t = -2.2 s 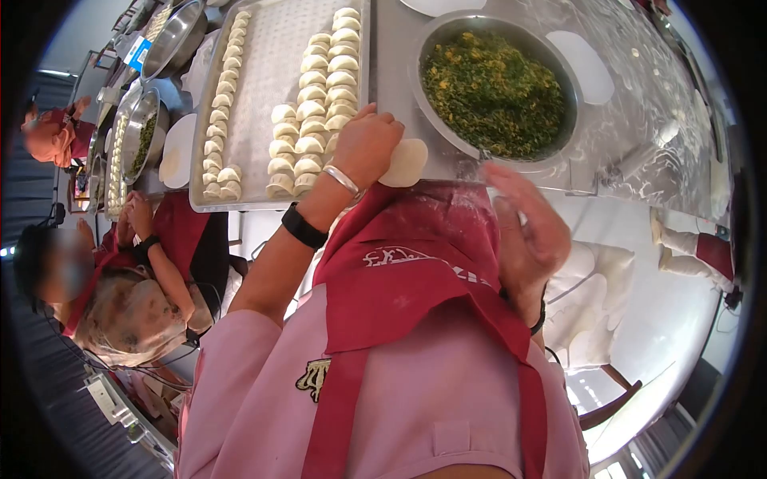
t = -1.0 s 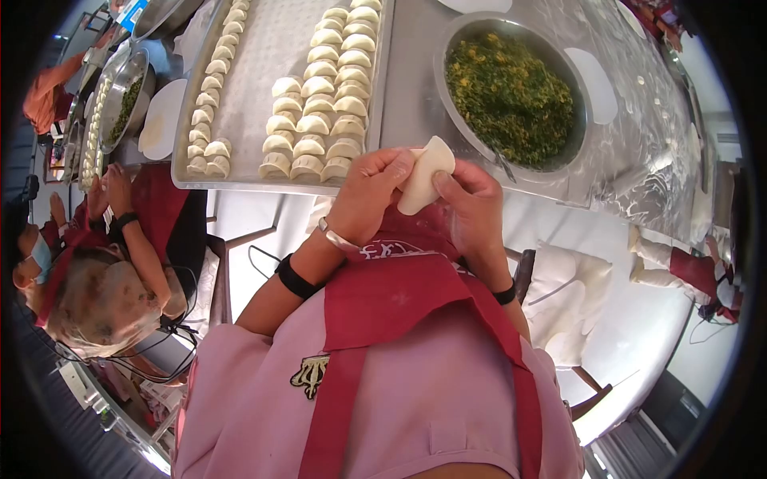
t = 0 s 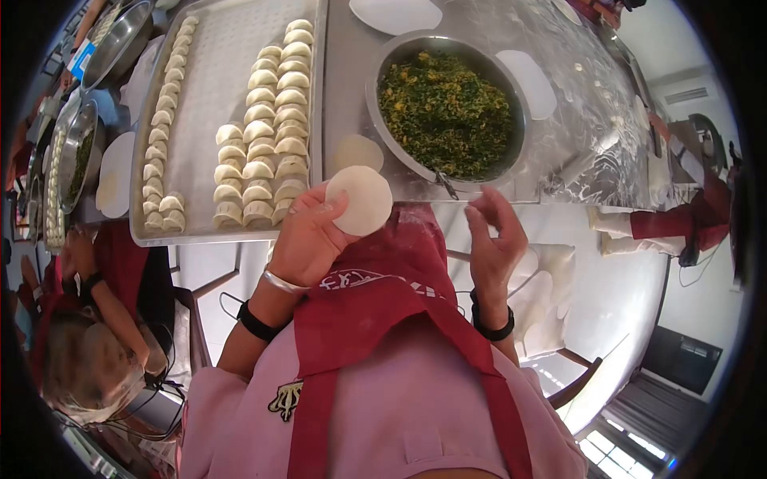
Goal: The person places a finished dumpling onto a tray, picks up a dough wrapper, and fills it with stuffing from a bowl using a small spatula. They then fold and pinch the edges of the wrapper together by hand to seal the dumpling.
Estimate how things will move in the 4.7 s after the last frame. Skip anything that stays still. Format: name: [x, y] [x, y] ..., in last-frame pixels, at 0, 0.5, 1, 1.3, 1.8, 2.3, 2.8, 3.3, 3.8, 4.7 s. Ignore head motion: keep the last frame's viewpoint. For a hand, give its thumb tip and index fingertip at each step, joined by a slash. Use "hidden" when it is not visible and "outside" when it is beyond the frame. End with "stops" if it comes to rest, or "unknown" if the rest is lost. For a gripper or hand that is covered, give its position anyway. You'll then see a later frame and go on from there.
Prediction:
round dough wrapper: [358, 200] [377, 199] [391, 164] [391, 162] [380, 151] [405, 107] [406, 115] [406, 132] [422, 146] [428, 147]
small metal spatula: [446, 183] [469, 162] [468, 130] [454, 126] [450, 118] [463, 113] [470, 122] [463, 142] [472, 151] [491, 145]
left hand: [342, 192]/[362, 179] [364, 195]/[383, 177] [383, 156]/[394, 141] [384, 156]/[394, 138] [369, 141]/[382, 127] [380, 81]/[411, 79] [378, 84]/[413, 84] [381, 104]/[412, 102] [396, 116]/[426, 115] [400, 116]/[431, 118]
right hand: [467, 214]/[477, 190] [469, 160]/[470, 150] [492, 124]/[488, 123] [476, 119]/[468, 119] [480, 120]/[470, 118] [493, 127]/[487, 120] [518, 140]/[506, 130] [515, 148]/[501, 140] [519, 163]/[509, 153] [544, 167]/[534, 155]

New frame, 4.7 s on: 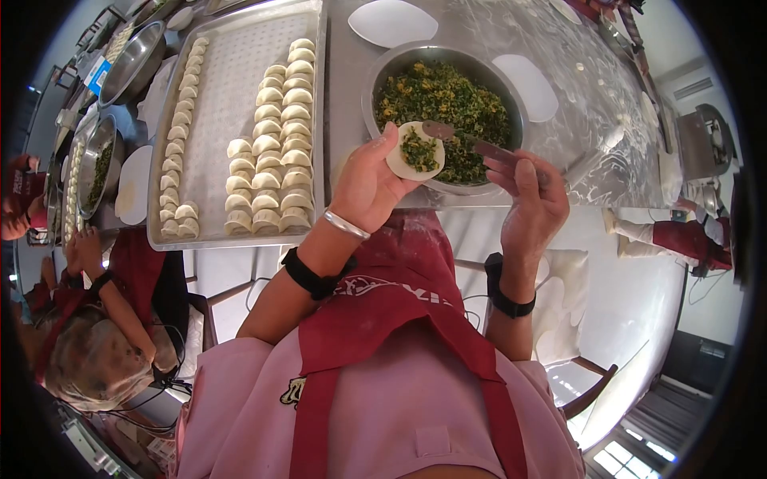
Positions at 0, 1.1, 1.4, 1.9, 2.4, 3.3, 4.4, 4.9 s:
round dough wrapper: [416, 151] [407, 150] [413, 162] [411, 164] [398, 155] [416, 168] [403, 148] [404, 156]
small metal spatula: [477, 145] [484, 158] [464, 165] [460, 159] hidden hidden hidden hidden
left hand: [387, 123]/[419, 124] [377, 125]/[411, 126] [384, 130]/[421, 137] [389, 137]/[419, 140] [368, 131]/[400, 133] [427, 179]/[432, 154] [399, 161]/[402, 130] [402, 166]/[406, 135]
right hand: [530, 162]/[520, 151] [538, 166]/[526, 158] [516, 157]/[503, 152] [511, 150]/[499, 149] [483, 174]/[483, 167] [432, 170]/[433, 158] [424, 151]/[425, 140] [416, 160]/[422, 135]

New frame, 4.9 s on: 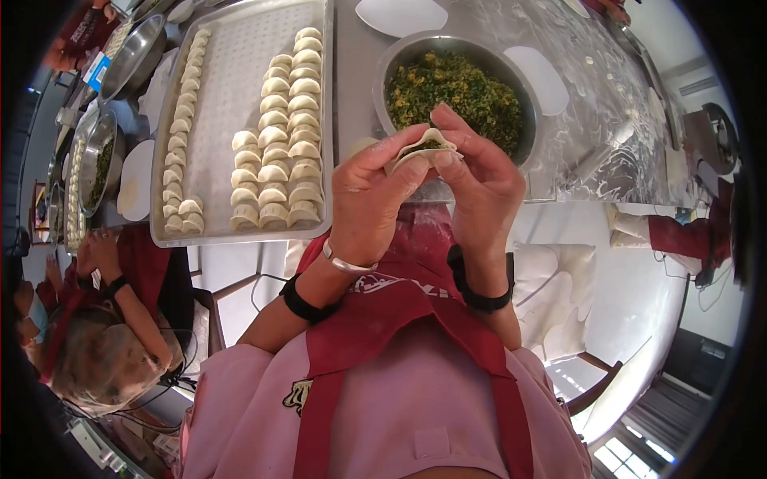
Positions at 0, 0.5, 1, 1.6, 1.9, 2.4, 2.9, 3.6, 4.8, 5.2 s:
round dough wrapper: [423, 150] [419, 157] [414, 168] [413, 154] [407, 151] [412, 160] [408, 171] [399, 177] [367, 166] [325, 146]
left hand: [422, 160]/[424, 128] [415, 166]/[418, 135] [411, 180]/[419, 146] [412, 172]/[411, 133] [411, 169]/[418, 134] [412, 175]/[416, 133] [409, 189]/[416, 139] [400, 188]/[397, 135] [377, 183]/[375, 145] [298, 140]/[335, 118]
right hand: [436, 154]/[441, 128] [430, 160]/[435, 138] [419, 176]/[422, 162] [428, 163]/[431, 145] [421, 160]/[425, 143] [414, 175]/[415, 139] [409, 181]/[410, 151] [400, 176]/[399, 161] [352, 174]/[353, 148] [318, 152]/[320, 113]

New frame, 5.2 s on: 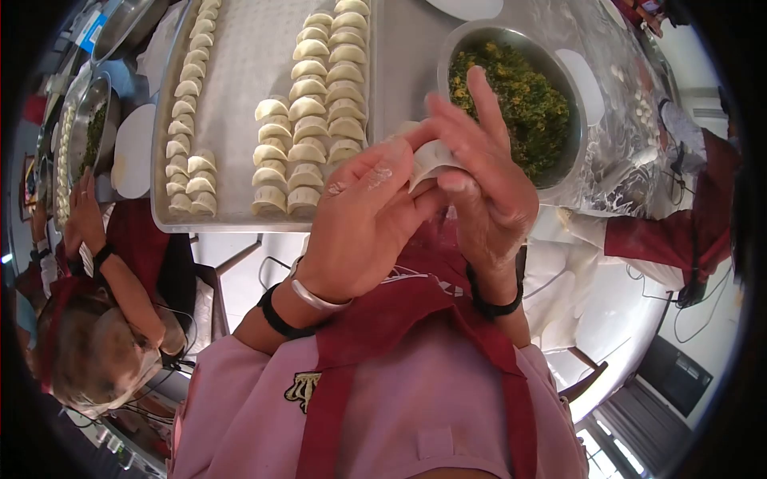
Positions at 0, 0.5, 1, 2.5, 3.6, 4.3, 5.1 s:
round dough wrapper: [434, 163] [475, 142] [523, 225] [522, 284] [487, 286] [481, 233] [265, 78]
left hand: [399, 149]/[432, 120] [459, 128]/[482, 100] [522, 224]/[542, 179] [509, 279]/[531, 263] [490, 251]/[511, 256] [466, 232]/[488, 210] [265, 79]/[268, 66]
right hand: [437, 178]/[438, 123] [484, 142]/[505, 98] [541, 226]/[553, 223] [523, 292]/[540, 282] [482, 272]/[491, 265] [470, 237]/[502, 190] [478, 251]/[481, 233]

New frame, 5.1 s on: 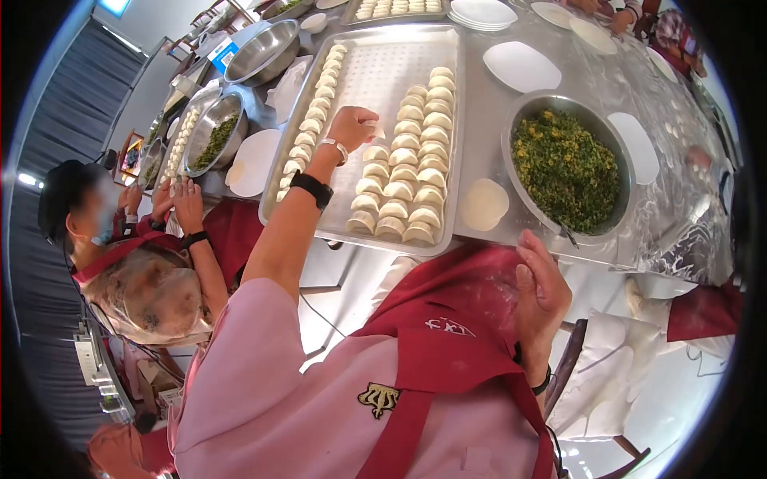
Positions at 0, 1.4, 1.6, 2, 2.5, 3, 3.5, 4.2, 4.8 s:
round dough wrapper: [484, 205] [472, 214] [470, 226] [483, 265] [457, 276] [478, 282] [493, 290] [513, 216] [500, 173]
round dough wrapper: [484, 205] [472, 214] [470, 226] [483, 265] [491, 247] [482, 214] stops
small metal spatula: [568, 235] [568, 235] [568, 235] [568, 235] [568, 235] [568, 235] [559, 235] [586, 219] [578, 187]
left hand: [374, 129]/[377, 120] [463, 269]/[472, 276] [465, 244]/[473, 249] [475, 262]/[485, 266] [449, 273]/[459, 274] [461, 272]/[485, 263] [485, 292]/[507, 274] [507, 202]/[524, 192] [492, 159]/[505, 154]
right hand: [520, 267]/[522, 250] [484, 212]/[483, 187] [483, 226]/[481, 199] [476, 276]/[485, 242] [503, 249]/[495, 234] [523, 261]/[520, 253] [558, 252]/[568, 231] [600, 209]/[600, 206] [602, 185]/[596, 186]

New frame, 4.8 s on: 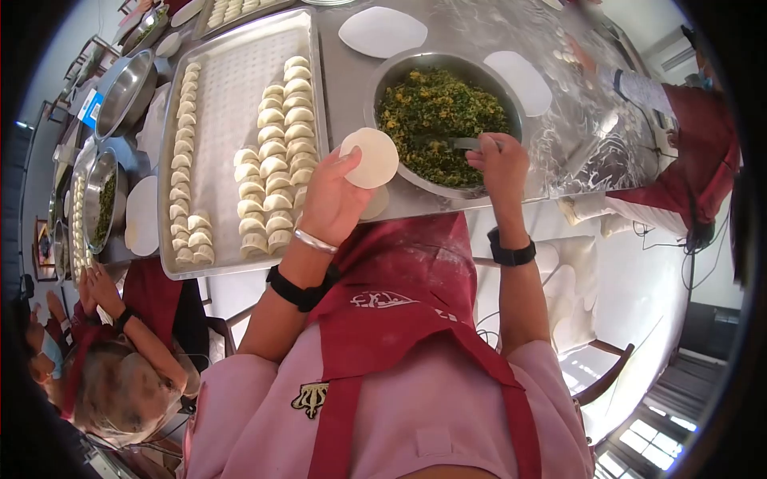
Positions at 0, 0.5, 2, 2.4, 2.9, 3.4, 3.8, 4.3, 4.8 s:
round dough wrapper: [368, 158] [368, 153] [412, 154] [412, 159] [425, 150] [411, 143] [413, 151] [441, 179] [434, 180]
small metal spatula: [460, 143] [444, 136] [451, 155] [451, 161] [459, 153] [472, 169] [463, 192] hidden hidden
left hand: [354, 149]/[369, 137] [356, 141]/[369, 131] [381, 126]/[419, 129] [382, 128]/[419, 132] [384, 118]/[428, 118] [363, 115]/[414, 115] [375, 123]/[412, 122] [422, 153]/[454, 153] [451, 183]/[452, 155]
right hand: [486, 136]/[481, 137] [474, 131]/[466, 133] [497, 151]/[483, 151] [498, 154]/[484, 154] [502, 167]/[485, 160] [513, 183]/[499, 176] [472, 199]/[474, 186] [458, 197]/[464, 183] [456, 174]/[461, 161]

